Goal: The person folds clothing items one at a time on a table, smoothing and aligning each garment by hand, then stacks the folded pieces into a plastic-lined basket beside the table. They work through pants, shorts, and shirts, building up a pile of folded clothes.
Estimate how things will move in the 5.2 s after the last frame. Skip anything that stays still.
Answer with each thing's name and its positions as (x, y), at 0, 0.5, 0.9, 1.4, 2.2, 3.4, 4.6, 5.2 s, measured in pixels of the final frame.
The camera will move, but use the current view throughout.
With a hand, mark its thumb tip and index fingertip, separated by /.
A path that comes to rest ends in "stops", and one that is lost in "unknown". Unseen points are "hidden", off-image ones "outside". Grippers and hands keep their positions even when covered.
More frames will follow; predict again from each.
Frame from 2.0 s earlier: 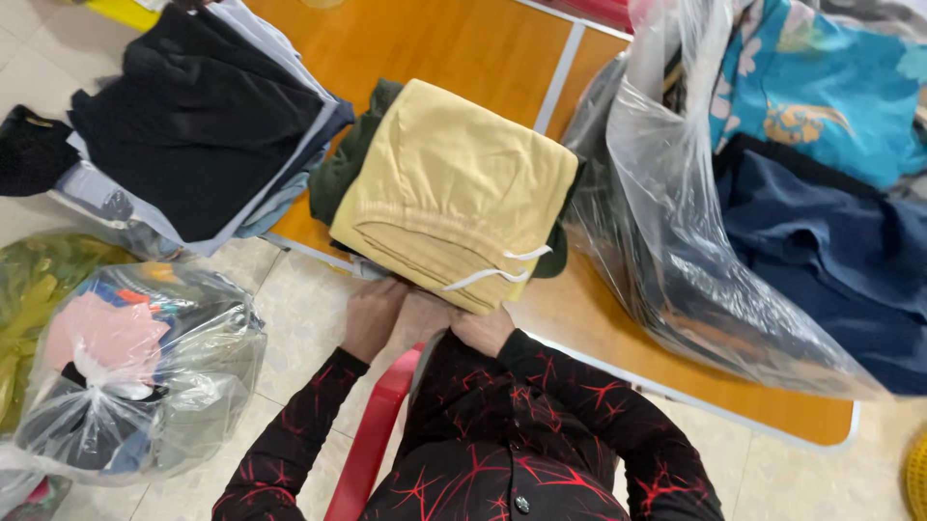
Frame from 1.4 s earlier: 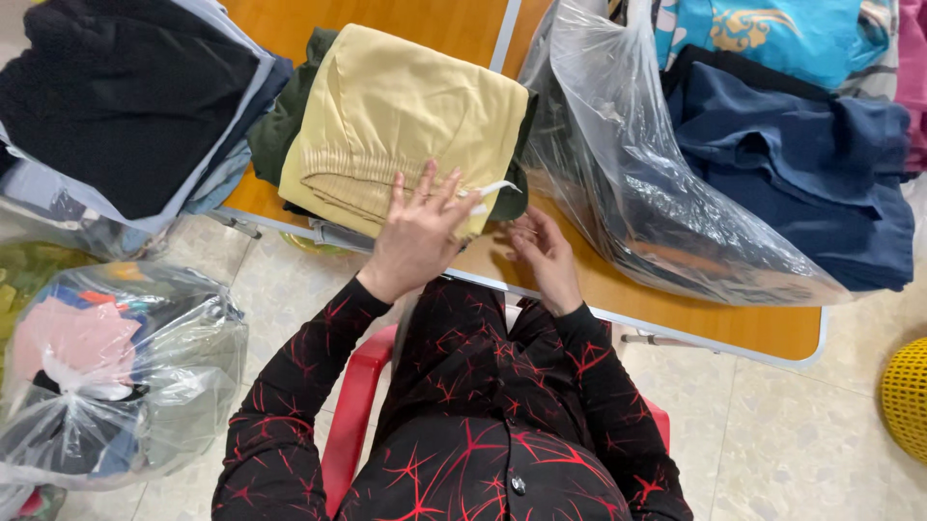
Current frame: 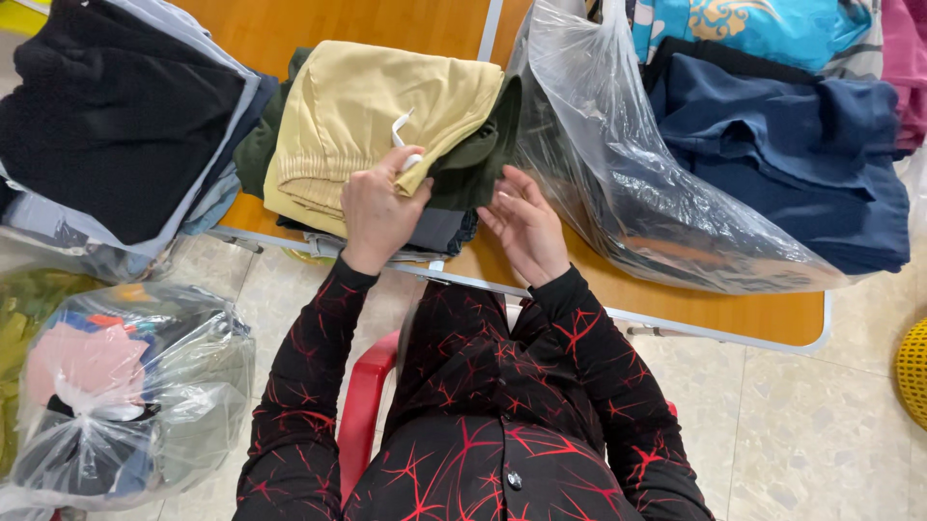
folded yellow shorts with dark green garment: (382, 139) (376, 135) (383, 130) (379, 135) (383, 135) outside outside outside
left hand: (428, 179)/(419, 151) (428, 185)/(415, 151) (431, 182)/(417, 155) (460, 239)/(438, 188) (244, 187)/(295, 147) outside outside (541, 125)/(568, 57)
right hand: (506, 196)/(506, 167) (502, 198)/(511, 167) (524, 164)/(491, 162) (448, 163)/(449, 149) (478, 153)/(469, 140) outside outside (781, 77)/(809, 17)

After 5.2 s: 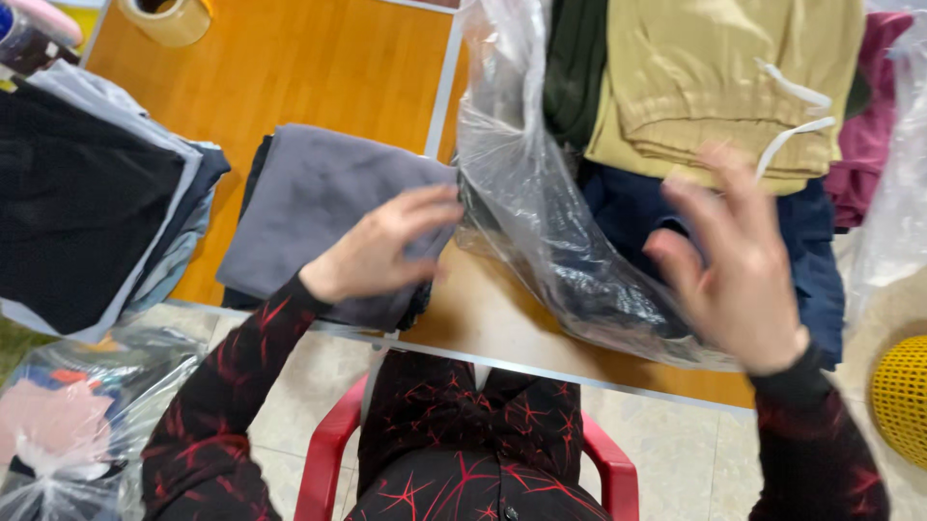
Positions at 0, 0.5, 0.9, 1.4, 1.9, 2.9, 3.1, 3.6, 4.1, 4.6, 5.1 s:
folded purple-grey pants: (336, 210) (323, 230) (308, 241) (305, 232) (319, 225) (395, 362) (414, 382) (618, 209) (716, 44) (719, 92) (719, 92)
left hand: (441, 272)/(461, 210) (328, 250)/(327, 252) (349, 280)/(340, 252) (351, 266)/(340, 245) (383, 364)/(384, 307) (322, 377)/(338, 351) (339, 418)/(349, 367) (465, 275)/(481, 193) (615, 56)/outside (444, 237)/(451, 193) (399, 342)/(388, 273)
right hand: (662, 247)/(680, 199) (433, 360)/(419, 333) (431, 290)/(431, 262) (420, 274)/(414, 245) (398, 247)/(391, 238) (472, 367)/(469, 326) (506, 395)/(501, 354) (744, 289)/(762, 246) (815, 73)/(898, 5) (686, 254)/(705, 224) (426, 321)/(427, 287)

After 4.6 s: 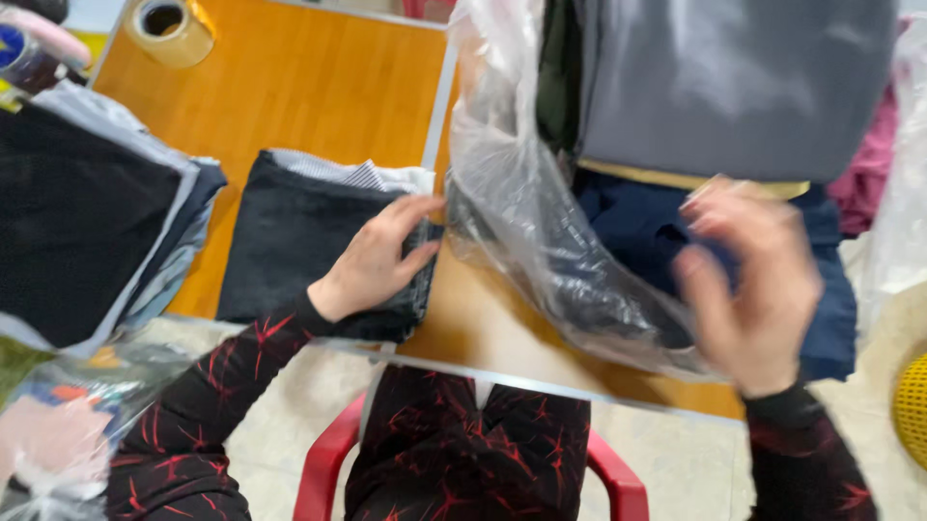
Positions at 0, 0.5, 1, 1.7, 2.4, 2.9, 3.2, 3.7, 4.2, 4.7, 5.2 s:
folded dark charcoal jeans: (311, 246) (311, 246) (312, 251) (323, 254) (451, 329) (668, 401) (711, 352) (772, 210) (843, 185) outside (763, 3)
left hand: (433, 248)/(439, 203) (390, 360)/(379, 287) (380, 314)/(360, 278) (282, 348)/(313, 333) (344, 395)/(357, 337) (527, 419)/(547, 351) (586, 380)/(603, 319) (636, 338)/(712, 258) (662, 274)/(725, 239) (703, 23)/outside outside
right hand: (684, 262)/(702, 228) (420, 337)/(422, 303) (422, 332)/(418, 303) (400, 281)/(400, 265) (592, 440)/(604, 346) outside/(828, 436) (858, 453)/(876, 389) (818, 369)/(789, 327) outside (875, 110)/(881, 76) (883, 163)/outside

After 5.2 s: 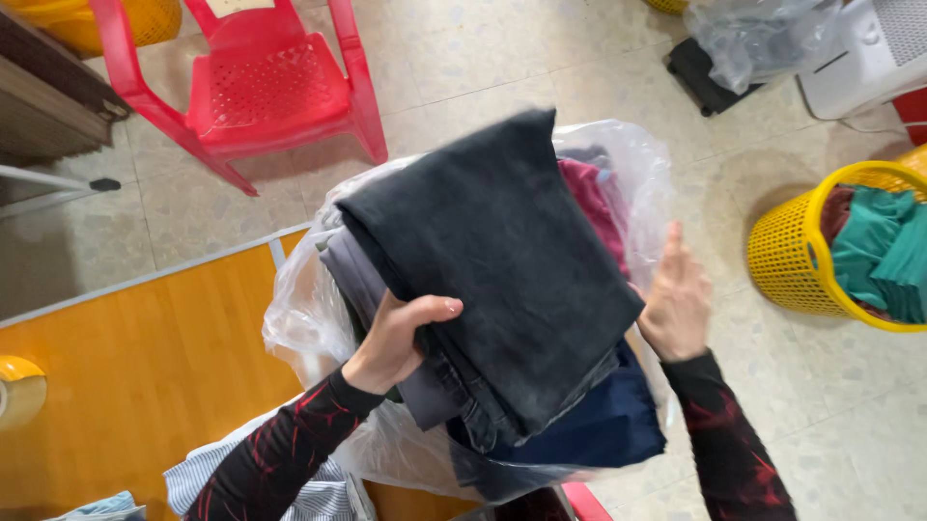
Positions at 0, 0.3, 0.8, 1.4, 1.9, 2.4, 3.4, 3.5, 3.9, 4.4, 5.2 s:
folded dark charcoal jeans: (495, 275) (610, 341) (627, 270) (634, 247) (620, 245) (624, 241) (626, 243) (623, 243) (633, 253) (628, 273) (619, 248)
large clear plastic bag of clothes: (471, 311) (496, 296) (506, 297) (497, 305) (497, 305) (497, 305) (497, 305) (497, 305) (489, 307) (523, 288) (526, 302)
left hand: (453, 305)/(461, 262) (564, 305)/(558, 258) (606, 255)/(585, 229) (597, 219)/(584, 226) (587, 207)/(545, 220) (578, 212)/(539, 225) (548, 247)/(548, 229) (559, 232)/(547, 225) (583, 229)/(550, 193) (573, 234)/(537, 190) (623, 269)/(595, 206)
right hand: (633, 285)/(679, 237) (680, 261)/(676, 244) (685, 282)/(736, 238) (642, 329)/(633, 275) (604, 308)/(595, 270) (618, 294)/(612, 254) (601, 284)/(583, 236) (599, 289)/(577, 240) (696, 246)/(702, 253) (773, 266)/(769, 273) (747, 268)/(741, 270)

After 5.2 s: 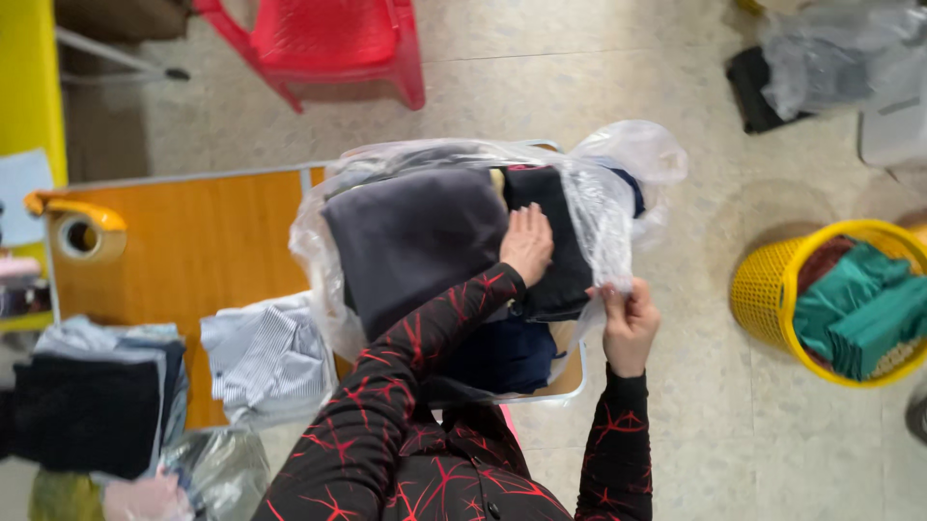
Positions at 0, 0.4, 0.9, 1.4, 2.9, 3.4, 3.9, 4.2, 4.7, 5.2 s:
folded dark charcoal jeans: (547, 246) (528, 242) (528, 242) (528, 242) (528, 242) (528, 242) hidden hidden hidden hidden
striped shirt and light grey clothes stack: (268, 357) (268, 357) (251, 359) (241, 363) (206, 398) (462, 329) (522, 283) (538, 278) (555, 276) (555, 277)
left hand: (551, 262)/(544, 208) (420, 353)/(421, 327) (226, 397)/(197, 387) (229, 378)/(204, 376) (159, 430)/(179, 408) (405, 274)/(443, 251) (499, 181)/(511, 186) (514, 197)/(531, 189) (509, 229)/(511, 188) (509, 234)/(522, 190)
right hand: (611, 286)/(608, 286) (591, 309)/(652, 298) (310, 413)/(309, 397) (279, 379)/(304, 345) (265, 410)/(264, 396) (479, 398)/(478, 378) (497, 346)/(515, 327) (526, 329)/(536, 314) (548, 308)/(565, 301) (532, 337)/(537, 352)

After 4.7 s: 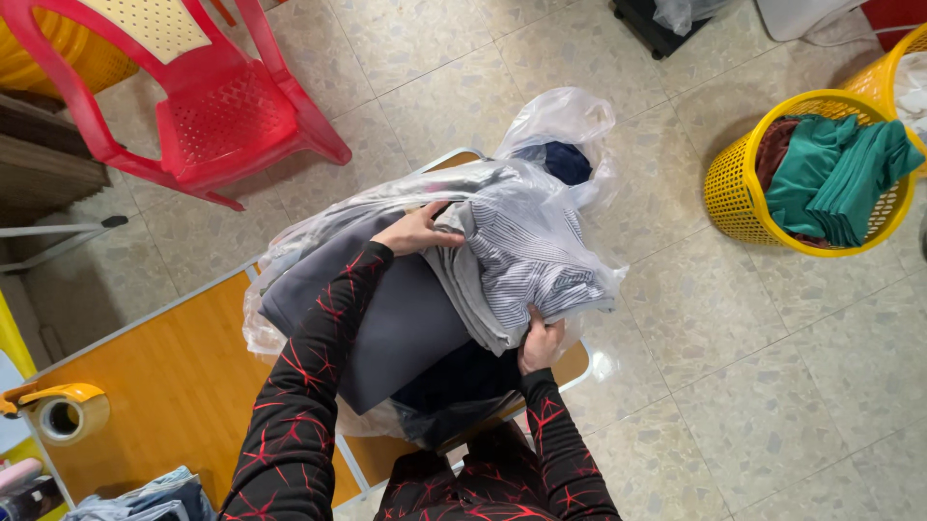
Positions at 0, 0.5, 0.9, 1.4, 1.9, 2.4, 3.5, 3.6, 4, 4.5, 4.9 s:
left hand: (459, 241)/(448, 200) (462, 245)/(457, 198) (454, 272)/(452, 257) (474, 295)/(471, 278) (450, 309)/(454, 284) (536, 328)/(548, 297) (428, 356)/(400, 315) (428, 356)/(398, 314) (387, 397)/(380, 377) outside outside
right hand: (531, 300)/(546, 286) (527, 336)/(538, 347) (477, 333)/(458, 288) (502, 295)/(492, 258) (457, 310)/(446, 283) (610, 302)/(650, 286) (519, 367)/(517, 346) (502, 407)/(497, 376) (523, 379)/(509, 373) (359, 490)/(351, 468) outside/(171, 478)

